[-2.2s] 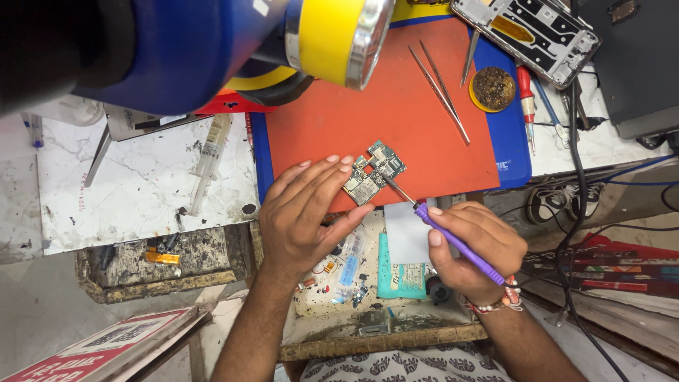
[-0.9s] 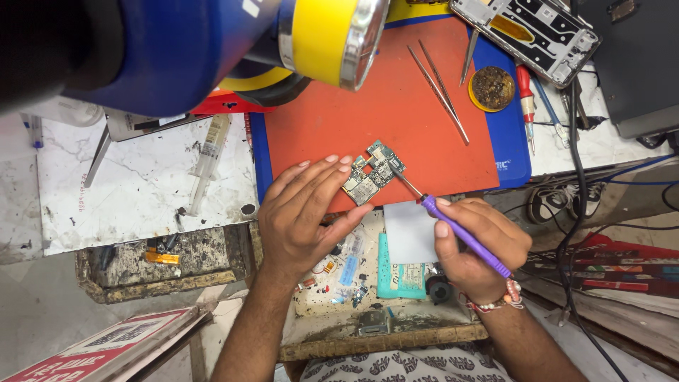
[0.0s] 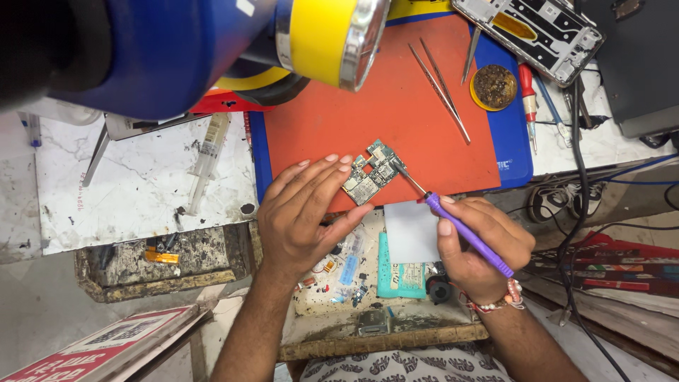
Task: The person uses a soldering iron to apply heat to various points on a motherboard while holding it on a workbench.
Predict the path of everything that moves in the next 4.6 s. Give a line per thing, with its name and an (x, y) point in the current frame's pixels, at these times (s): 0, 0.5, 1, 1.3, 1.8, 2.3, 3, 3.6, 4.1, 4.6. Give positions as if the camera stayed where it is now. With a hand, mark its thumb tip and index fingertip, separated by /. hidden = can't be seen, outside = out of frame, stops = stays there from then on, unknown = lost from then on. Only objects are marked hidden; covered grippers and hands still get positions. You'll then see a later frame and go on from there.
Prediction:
purple-handled soldering iron: (454, 222) (457, 221) (453, 222) (455, 220) (454, 221) (454, 225) (446, 238) (450, 238) (448, 235) (434, 228)
left hand: (368, 208)/(345, 169) (368, 207)/(345, 168) (368, 208)/(345, 168) (367, 207)/(345, 167) (366, 206)/(346, 168) (362, 203)/(344, 168) (338, 195)/(344, 158) (371, 208)/(327, 152) (381, 207)/(329, 159) (377, 206)/(329, 154)
right hand: (445, 213)/(447, 196) (445, 212)/(449, 196) (445, 215)/(448, 198) (446, 213)/(450, 197) (442, 215)/(445, 199) (443, 218)/(446, 201) (437, 233)/(440, 214) (441, 236)/(443, 215) (438, 232)/(441, 212) (426, 227)/(424, 205)

